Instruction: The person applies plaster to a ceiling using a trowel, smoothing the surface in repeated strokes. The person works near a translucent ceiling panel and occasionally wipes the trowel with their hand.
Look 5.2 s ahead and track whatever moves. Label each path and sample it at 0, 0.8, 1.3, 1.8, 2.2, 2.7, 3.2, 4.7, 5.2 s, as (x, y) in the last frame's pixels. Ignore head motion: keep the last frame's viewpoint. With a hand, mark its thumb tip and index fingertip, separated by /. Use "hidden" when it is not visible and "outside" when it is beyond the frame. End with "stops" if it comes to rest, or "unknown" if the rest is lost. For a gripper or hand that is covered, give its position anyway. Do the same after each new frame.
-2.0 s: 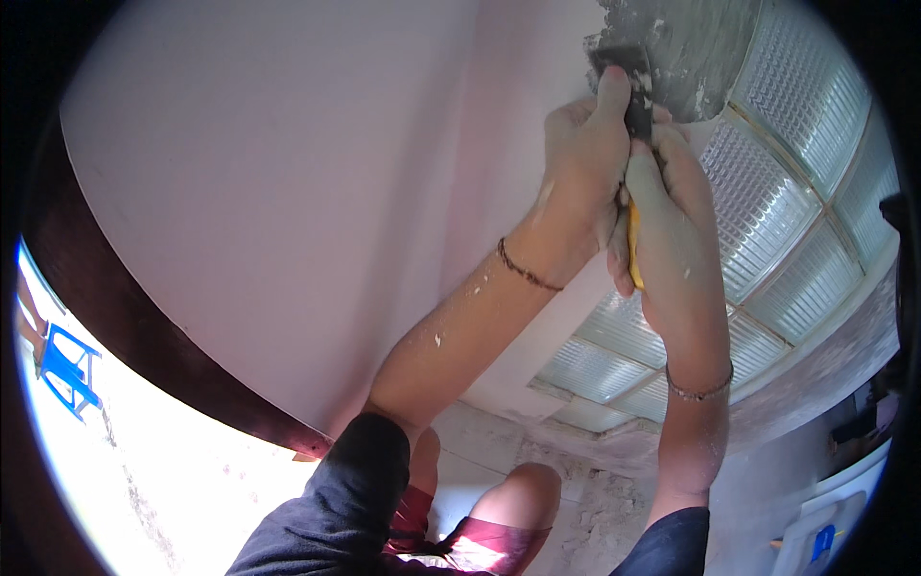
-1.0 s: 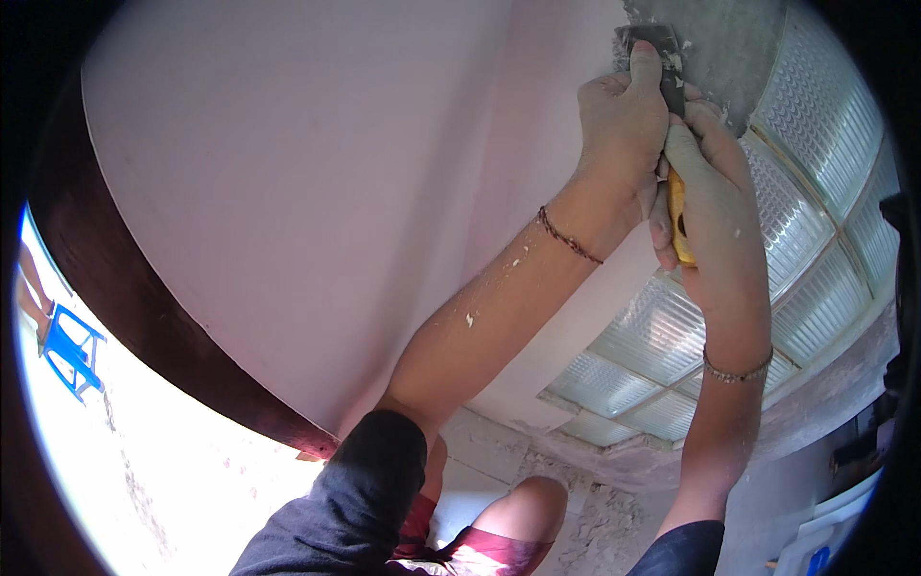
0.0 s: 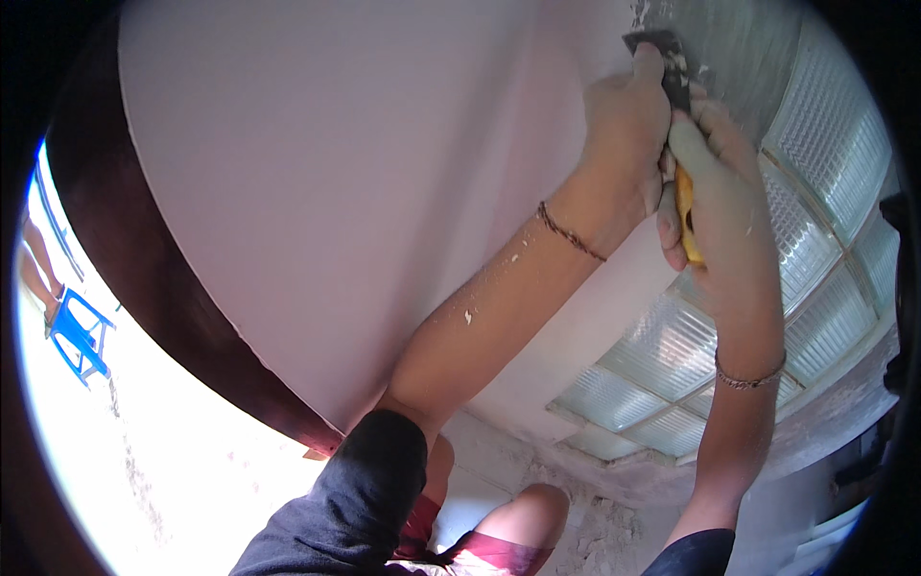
yellow-handled metal scraper: (681, 115) (681, 152) (682, 153) (684, 152) (683, 127) (679, 118) (684, 111) (689, 89) (681, 72)
left hand: (638, 35)/(685, 86) (649, 96)/(695, 146) (646, 85)/(692, 141) (639, 78)/(687, 134) (641, 67)/(702, 131) (631, 54)/(692, 111) (630, 44)/(681, 92) (636, 38)/(699, 86) (638, 29)/(691, 74)
right hand: (666, 99)/(647, 108) (657, 208)/(671, 146) (633, 205)/(666, 144) (646, 194)/(668, 135) (646, 189)/(671, 131) (645, 164)/(666, 110) (656, 158)/(677, 116) (686, 139)/(690, 102) (683, 122)/(691, 117)

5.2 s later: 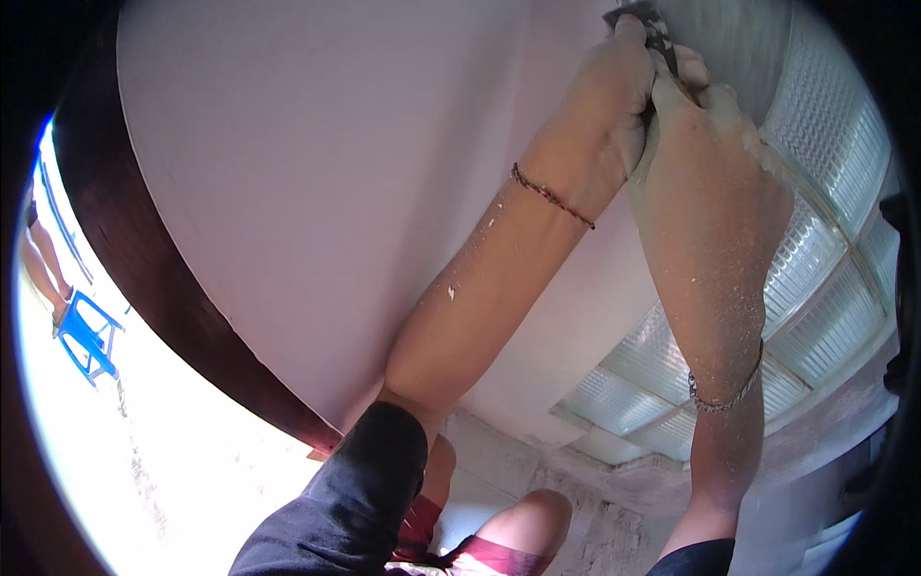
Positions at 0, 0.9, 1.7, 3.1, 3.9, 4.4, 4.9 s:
yellow-handled metal scraper: (671, 63) (663, 63) (666, 70) (661, 49) (641, 5) (649, 75) (646, 73)
left hand: (628, 23)/(682, 66) (614, 16)/(666, 48) (617, 26)/(676, 59) (624, 5)/(660, 34) outside/(665, 10) (624, 12)/(676, 56) (620, 11)/(671, 53)
right hand: (673, 113)/(682, 108) (651, 117)/(666, 104) (656, 105)/(672, 95) (654, 102)/(669, 85) (632, 42)/(646, 40) (641, 53)/(626, 83) (634, 63)/(627, 79)

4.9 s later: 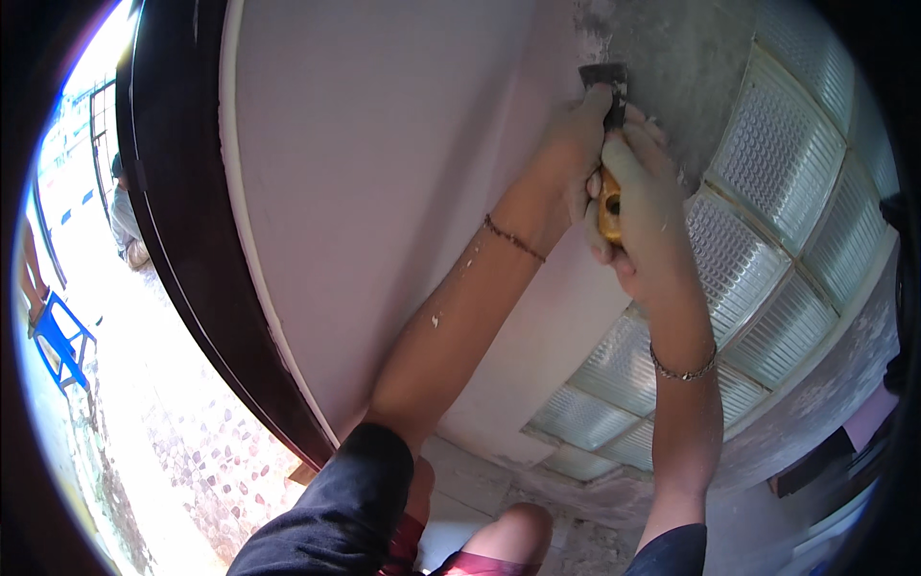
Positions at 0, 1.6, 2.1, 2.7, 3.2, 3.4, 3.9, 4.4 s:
yellow-handled metal scraper: (613, 135) (603, 122) (601, 115) (592, 89) (719, 302) (733, 317) (732, 322) (723, 317)
left hand: (597, 78)/(635, 114) (588, 69)/(623, 102) (583, 58)/(620, 95) (572, 42)/(610, 74) (606, 52)/(587, 22) (601, 86)/(590, 49) (600, 201)/(597, 146) (612, 260)/(617, 208)
right hand: (604, 131)/(597, 145) (596, 118)/(591, 135) (600, 110)/(591, 124) (594, 89)/(581, 110) (717, 302)/(704, 291) (734, 315)/(721, 303) (734, 319)/(721, 309) (726, 313)/(713, 303)

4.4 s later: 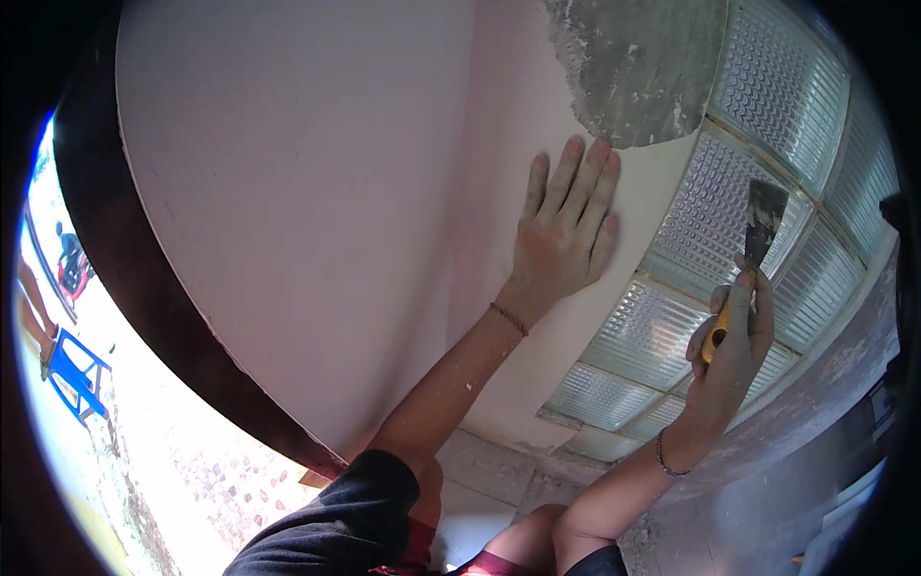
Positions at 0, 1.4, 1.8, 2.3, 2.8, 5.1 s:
yellow-handled metal scraper: (747, 272) (736, 88) (703, 75) (706, 87) (707, 91) (688, 124)
left hand: (612, 215)/(609, 155) (664, 86)/(664, 55) (682, 69)/(677, 56) (688, 81)/(681, 71) (689, 80)/(683, 69) (694, 92)/(678, 83)
right hand: (750, 267)/(734, 257) (771, 81)/(782, 46) unknown

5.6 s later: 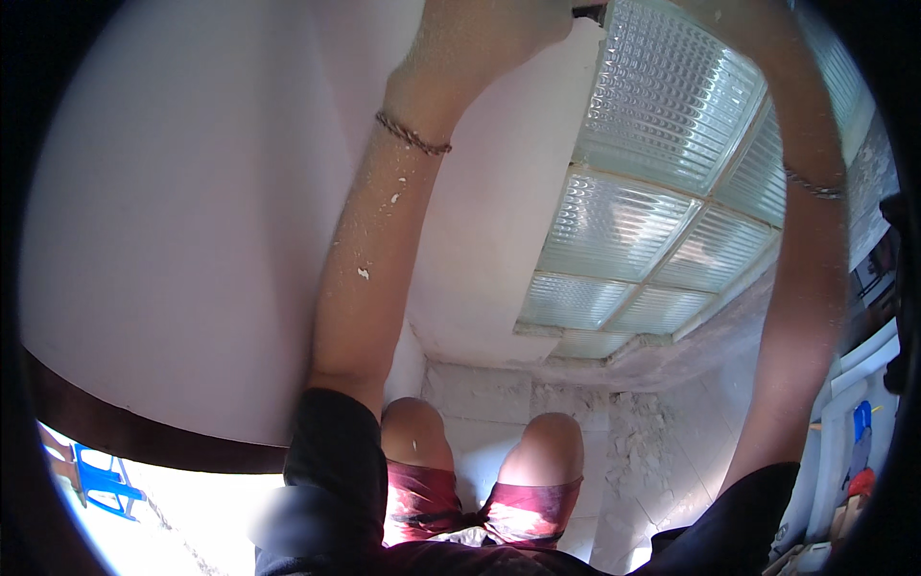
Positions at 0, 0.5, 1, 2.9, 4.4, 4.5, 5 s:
yellow-handled metal scraper: (591, 10) (579, 8) (555, 59) outside (607, 32) (610, 35) (599, 39)
left hand: outside (493, 33)/(533, 4) (442, 41)/(467, 9) (607, 5)/outside (615, 31)/(610, 18) (607, 35)/(600, 27) (607, 41)/(599, 23)

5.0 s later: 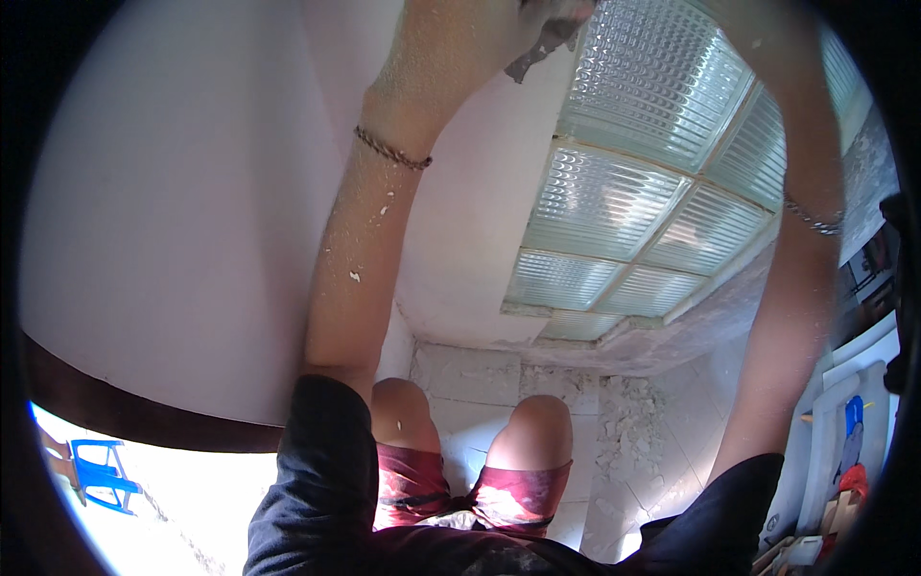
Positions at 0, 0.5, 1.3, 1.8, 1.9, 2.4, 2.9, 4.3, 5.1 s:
yellow-handled metal scraper: (581, 6) (570, 43) (546, 114) (560, 39) (565, 41) (574, 39) (587, 54) outside (613, 10)
left hand: (590, 7)/outside (584, 36)/(560, 12) outside (564, 55)/(554, 28) (556, 57)/(550, 37) (568, 60)/(565, 42) (563, 75)/(560, 61) outside (599, 33)/(587, 9)

